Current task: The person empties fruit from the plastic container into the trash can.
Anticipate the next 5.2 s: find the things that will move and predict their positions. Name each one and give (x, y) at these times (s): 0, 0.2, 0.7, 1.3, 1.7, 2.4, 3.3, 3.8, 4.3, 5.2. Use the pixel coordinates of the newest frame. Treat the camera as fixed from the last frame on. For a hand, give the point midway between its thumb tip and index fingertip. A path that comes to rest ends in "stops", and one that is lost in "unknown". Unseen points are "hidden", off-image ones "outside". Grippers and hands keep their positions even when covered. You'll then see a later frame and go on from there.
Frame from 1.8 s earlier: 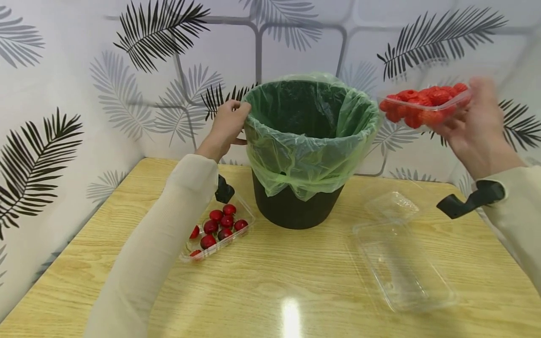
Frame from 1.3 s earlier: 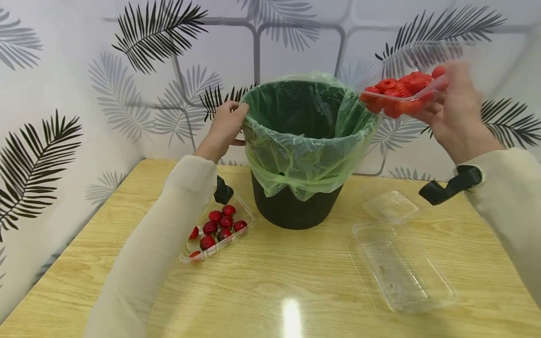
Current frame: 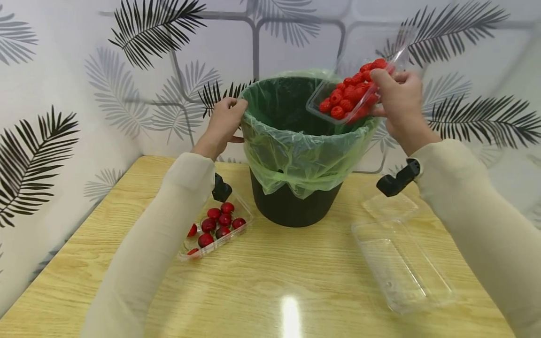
large clear plastic tray: (360, 77) (357, 79) (351, 83) (354, 71) (353, 70) (348, 71) (343, 70) (342, 71) (338, 71) (349, 64)
bunch of red raspberries: (353, 94) (352, 96) (348, 99) (354, 88) (355, 87) (350, 93) (344, 100) (342, 98) (338, 102) hidden
right hand: (374, 81) (372, 84) (366, 87) (368, 72) (366, 70) (359, 73) (356, 70) (354, 70) (352, 72) (361, 59)

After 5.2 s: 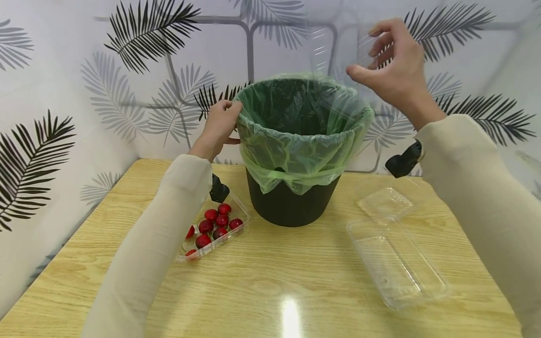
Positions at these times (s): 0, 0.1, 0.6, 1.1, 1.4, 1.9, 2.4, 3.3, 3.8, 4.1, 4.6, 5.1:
large clear plastic tray: (340, 66) (344, 62) (366, 58) (403, 60) (423, 66) (444, 85) (423, 131) (377, 208) (360, 236) (353, 245) (334, 266) (326, 282)
right hand: (352, 62) (355, 58) (375, 50) (411, 51) (430, 59) (452, 84) (438, 135) (385, 198) (373, 217) (366, 227) (345, 241) (333, 252)

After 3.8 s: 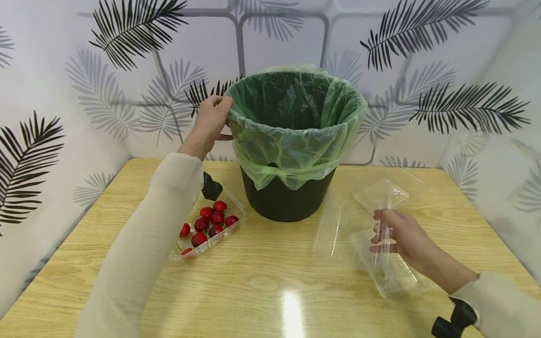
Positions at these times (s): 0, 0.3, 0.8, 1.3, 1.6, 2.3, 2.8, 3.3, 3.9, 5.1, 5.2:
large clear plastic tray: (355, 230) (348, 239) (329, 260) (322, 276) (320, 276) (313, 279) stops
left hand: (237, 107) (236, 108) (237, 108) (236, 108) (236, 108) (236, 107) (236, 107) (237, 106) (237, 107) (226, 122) (225, 125)
right hand: (367, 211) (361, 221) (340, 236) (329, 247) (326, 253) (329, 253) (329, 245) (334, 223) (341, 186) (358, 126) (358, 122)

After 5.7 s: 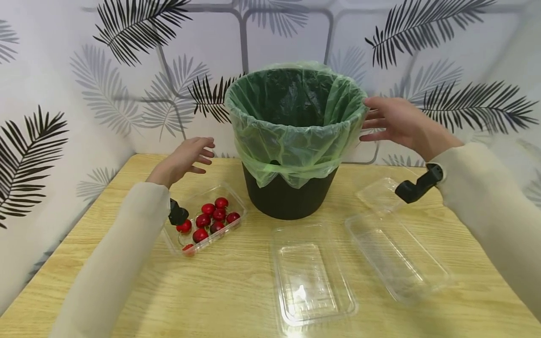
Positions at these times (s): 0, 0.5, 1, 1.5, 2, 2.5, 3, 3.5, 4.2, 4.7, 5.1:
small clear plastic punnet: (206, 219) (206, 219) (206, 219) (205, 221) (204, 220) (199, 217) (197, 216) (198, 216) (190, 194) (184, 175) (174, 150)
bunch of dark red cherries with a strawberry: (210, 219) (210, 219) (210, 219) (210, 218) (207, 217) (205, 214) (203, 214) (204, 215) (197, 190) (192, 171) (182, 147)
left hand: (220, 144) (205, 165) (202, 191) (203, 207) (198, 212) (195, 207) (193, 209) (193, 208) (185, 182) (180, 167) (171, 145)
right hand: (355, 104) (346, 109) (341, 108) (343, 108) (343, 109) (344, 109) (346, 105) stops

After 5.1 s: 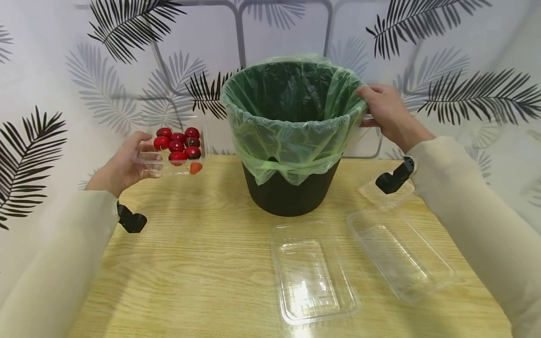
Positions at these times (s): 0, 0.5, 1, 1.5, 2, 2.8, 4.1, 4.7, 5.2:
small clear plastic punnet: (170, 148) (166, 115) (170, 84) (192, 58) (227, 52) (247, 54) (263, 54) (274, 50) (274, 46)
bunch of dark red cherries with a strawberry: (178, 146) (171, 114) (173, 84) (193, 62) (226, 62) (247, 74) (249, 92) (273, 106) hidden
left hand: (168, 143) (161, 110) (160, 79) (183, 52) (215, 51) (228, 49) (245, 48) (259, 46) (257, 44)

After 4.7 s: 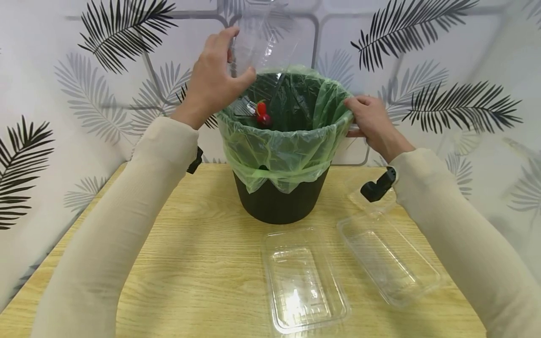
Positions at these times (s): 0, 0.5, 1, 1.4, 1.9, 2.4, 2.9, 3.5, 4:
small clear plastic punnet: (263, 62) (263, 59) (239, 53) (195, 49) (151, 53) (137, 77) (155, 140) (179, 202) (187, 220)
left hand: (249, 58) (247, 56) (225, 44) (185, 34) (141, 45) (121, 73) (143, 133) (177, 188) (182, 206)

